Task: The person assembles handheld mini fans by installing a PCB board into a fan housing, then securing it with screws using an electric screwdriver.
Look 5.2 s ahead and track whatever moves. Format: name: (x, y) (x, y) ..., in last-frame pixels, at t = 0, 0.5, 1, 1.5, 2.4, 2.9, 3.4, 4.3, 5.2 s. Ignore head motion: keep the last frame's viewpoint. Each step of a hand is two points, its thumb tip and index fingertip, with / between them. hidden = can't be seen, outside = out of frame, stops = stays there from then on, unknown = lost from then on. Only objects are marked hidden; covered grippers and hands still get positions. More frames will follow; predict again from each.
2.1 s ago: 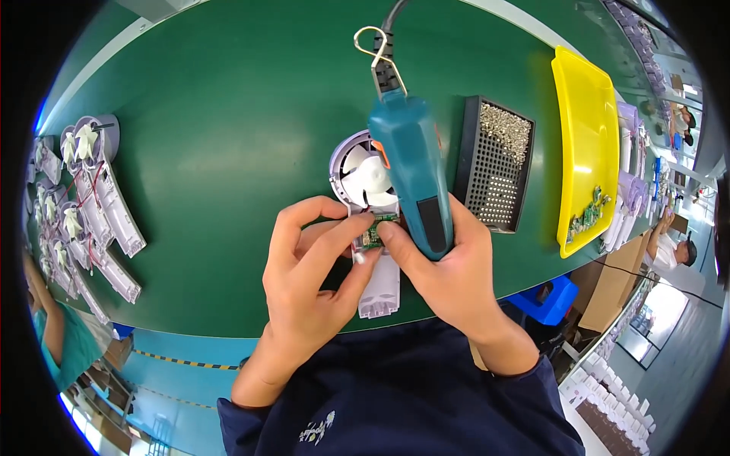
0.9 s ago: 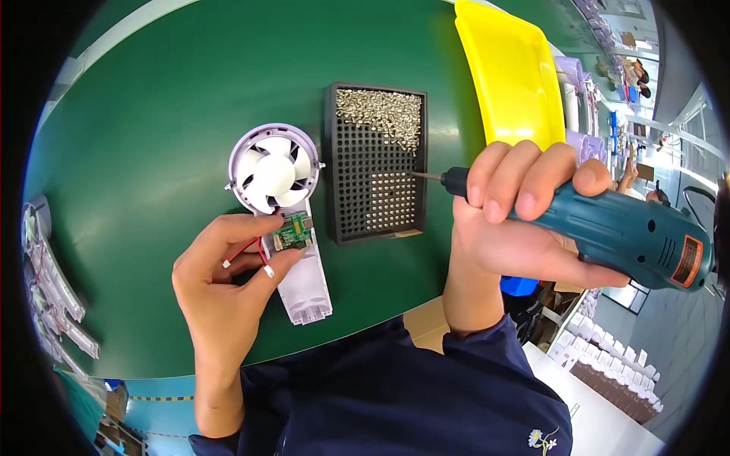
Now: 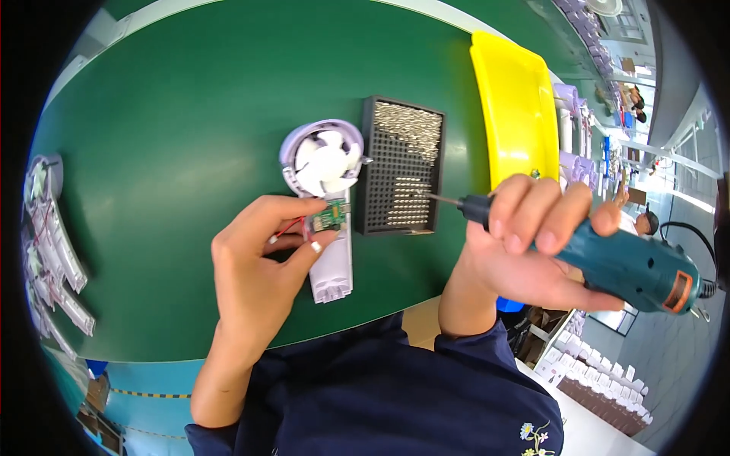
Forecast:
teal electric screwdriver: (605, 253) (524, 348) (489, 374) (530, 276) (402, 201) (461, 34) (526, 113) (525, 169) (351, 237)
lilac mini fan housing: (327, 205) (326, 212) (323, 221) (321, 225) (319, 226) (405, 28) (387, 36) (419, 52) (419, 52)
small green circuit board: (328, 217) (331, 222) (327, 228) (324, 235) (324, 239) (407, 24) (390, 30) (423, 51) (423, 51)
small green circuit board: hidden hidden hidden hidden hidden hidden hidden (485, 211) (325, 313)
left hand: (324, 234)/(315, 204) (322, 240)/(317, 209) (322, 244)/(316, 211) (319, 255)/(313, 218) (323, 256)/(307, 221) (406, 39)/(396, 9) (388, 43)/(380, 20) (469, 222)/(509, 190) (303, 314)/(301, 295)
right hand: (619, 318)/(615, 221) (537, 414)/(520, 328) (475, 409)/(465, 354) (564, 319)/(506, 227) (350, 264)/(350, 224) (428, 44)/(425, 43) (501, 145)/(505, 128) (500, 223)/(499, 187) (329, 306)/(309, 287)

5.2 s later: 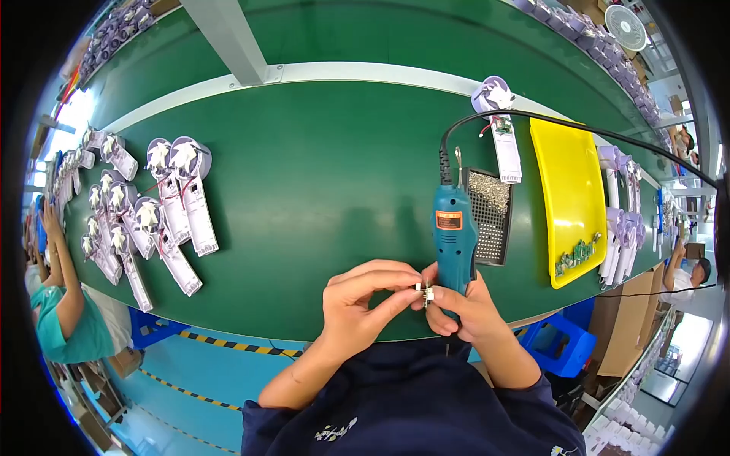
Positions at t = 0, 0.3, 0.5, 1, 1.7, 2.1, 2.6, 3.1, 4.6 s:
teal electric screwdriver: (454, 245) (469, 262) (467, 261) (467, 258) (472, 239) (469, 233) (462, 231) (462, 244) (499, 264)
lilac mini fan housing: (195, 192) (195, 192) (195, 192) (195, 192) (195, 192) (195, 192) (208, 199) (340, 261) (432, 275)
lilac mini fan housing: (168, 189) (168, 189) (168, 189) (168, 189) (168, 189) (168, 189) (149, 196) (295, 227) (342, 235)
lilac mini fan housing: (165, 244) (165, 244) (165, 244) (165, 244) (165, 244) (165, 244) (183, 281) (282, 346) (286, 292)
lilac mini fan housing: (131, 217) (131, 217) (131, 217) (131, 217) (131, 217) (131, 217) (133, 216) (213, 230) (232, 236)
small green circuit board: (425, 295) (429, 298) (426, 300) (426, 298) (439, 273) (437, 267) (429, 262) (426, 274) (458, 292)
left hand: (410, 292)/(414, 275) (418, 300)/(418, 285) (416, 302)/(417, 287) (413, 303)/(415, 290) (317, 244)/(296, 216) (190, 192)/(156, 168) (204, 198)/(172, 172) (322, 260)/(286, 212) (409, 300)/(423, 274)
right hand: (429, 291)/(417, 278) (428, 308)/(424, 278) (426, 312)/(423, 283) (422, 317)/(421, 288) (437, 290)/(436, 265) (439, 281)/(437, 262) (431, 276)/(428, 258) (427, 291)/(425, 268) (456, 310)/(458, 277)

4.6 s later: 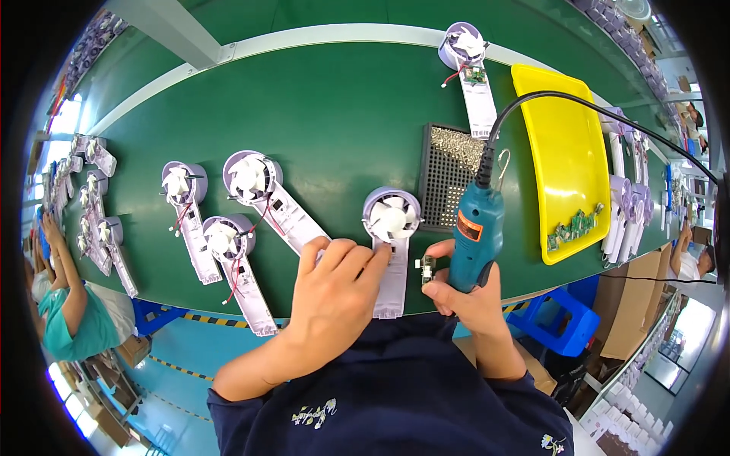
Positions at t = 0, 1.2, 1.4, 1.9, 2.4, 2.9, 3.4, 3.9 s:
teal electric screwdriver: (476, 237) (443, 226) (483, 223) (597, 247) (590, 225) (588, 238) (597, 213) (593, 240)
lilac mini fan housing: (390, 249) (395, 248) (395, 245) (393, 238) (389, 223) (392, 229) (394, 228) (397, 226)
small green circuit board: (427, 269) (399, 256) (395, 253) (395, 248) (393, 232) (395, 238) (398, 236) (401, 235)
left hand: (368, 277)/(383, 248) (373, 267)/(384, 246) (384, 279)/(392, 252) (384, 269)/(390, 244) (384, 252)/(387, 229) (385, 257)/(389, 234) unknown
right hand: (422, 290)/(428, 252) (408, 260)/(425, 246) (450, 260)/(452, 238) (623, 331)/(612, 201) (621, 305)/(583, 176) (609, 314)/(581, 186) (623, 280)/(589, 170) (606, 318)/(581, 187)

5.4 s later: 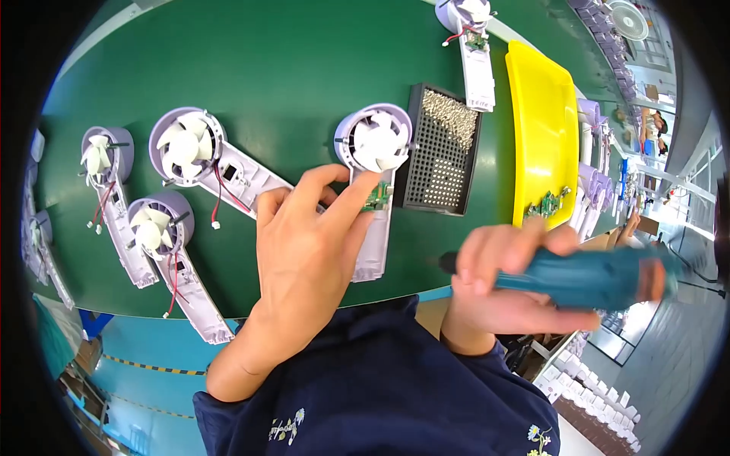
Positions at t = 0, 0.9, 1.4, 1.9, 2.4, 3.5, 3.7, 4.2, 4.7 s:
teal electric screwdriver: (570, 277) (456, 206) (483, 80) (570, 157) (553, 185) (496, 229) (494, 229) (503, 230) (454, 199)
lilac mini fan housing: (373, 190) (374, 221) (371, 106) (336, 17) (384, 21) (415, 18) stops
small green circuit board: (375, 197) (386, 233) (451, 114) (376, 8) (424, 17) (419, 9) stops
small green circuit board: hidden hidden hidden hidden (535, 199) (405, 256) (403, 261) (405, 258) (384, 237)
left hand: (360, 218)/(371, 179) (374, 255)/(367, 217) (378, 134)/(371, 77) (346, 18)/outside (397, 23)/(392, 2) (394, 276)/(408, 228) (398, 280)/(407, 233) (400, 275)/(412, 231) (341, 266)/(343, 213)
right hand: (593, 331)/(571, 240) (396, 254)/(403, 229) (443, 134)/(439, 121) (551, 186)/(558, 172) (538, 208)/(554, 200) (411, 263)/(445, 222) (407, 270)/(438, 227) (421, 270)/(454, 226) (396, 244)/(404, 224)

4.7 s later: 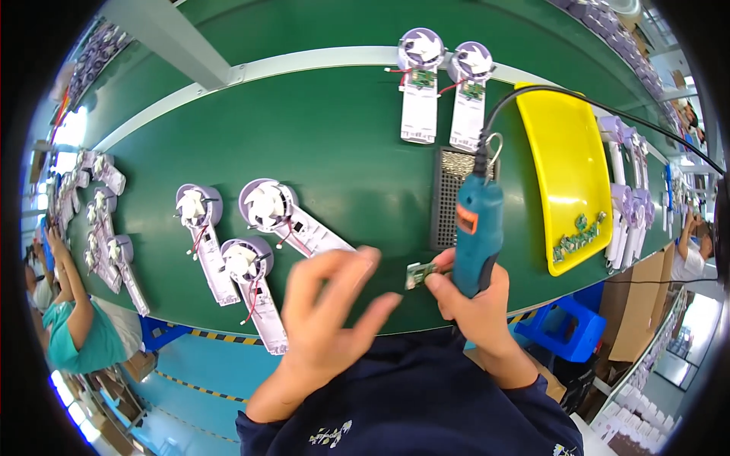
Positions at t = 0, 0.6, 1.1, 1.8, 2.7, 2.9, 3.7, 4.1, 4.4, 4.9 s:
teal electric screwdriver: (477, 237) (440, 218) (487, 237) (425, 221) (419, 218) (418, 218) (410, 211) (410, 208) (413, 210) (405, 207)
lilac mini fan housing: (294, 225) (301, 228) (375, 255) (373, 257) stops
small green circuit board: (420, 274) (393, 264) (442, 283) (385, 264) (377, 266) (379, 265) (373, 262) stops
left hand: (382, 295)/(376, 253) (304, 249)/(289, 225) (365, 285)/(371, 270) (354, 261)/(347, 257) (351, 261)/(355, 248) (352, 263)/(357, 250) (367, 274)/(359, 253) (368, 275)/(359, 250) (371, 277)/(361, 254) (354, 268)/(343, 246)
right hand: (430, 279)/(436, 262) (407, 262)/(408, 252) (452, 279)/(453, 267) (397, 267)/(403, 261) (388, 266)/(394, 266) (387, 264)/(397, 263) (380, 263)/(394, 252) (380, 259)/(396, 250) (381, 261)/(397, 250) (377, 257)/(394, 244)

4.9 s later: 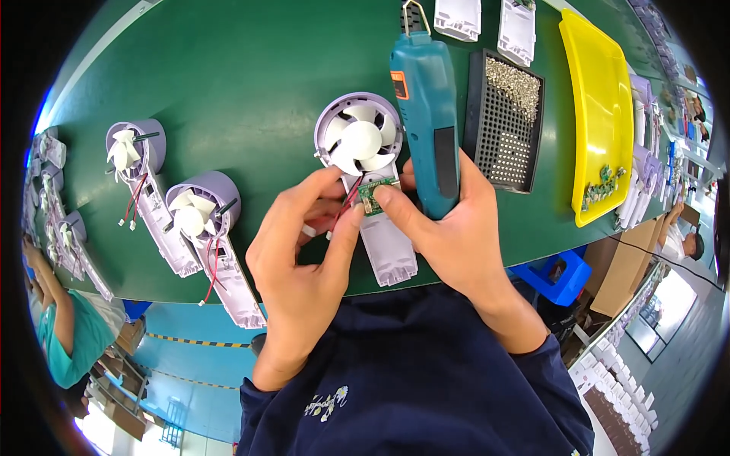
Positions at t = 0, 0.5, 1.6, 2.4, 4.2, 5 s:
teal electric screwdriver: (427, 125) (428, 129) (413, 125) (656, 230) hidden (630, 279)
lilac mini fan housing: (374, 186) (373, 189) (366, 184) (391, 177) (438, 151) (397, 160)
small green circuit board: (378, 196) (378, 198) (368, 196) (399, 184) hidden (403, 169)
left hand: (353, 207)/(337, 177) (354, 194)/(340, 177) (366, 219)/(356, 182) (393, 205)/(384, 173) (438, 182)/(441, 156) (399, 186)/(392, 154)
right hand: (385, 191)/(408, 174) (383, 196)/(409, 180) (379, 196)/(400, 167) (650, 305)/(663, 187) unknown

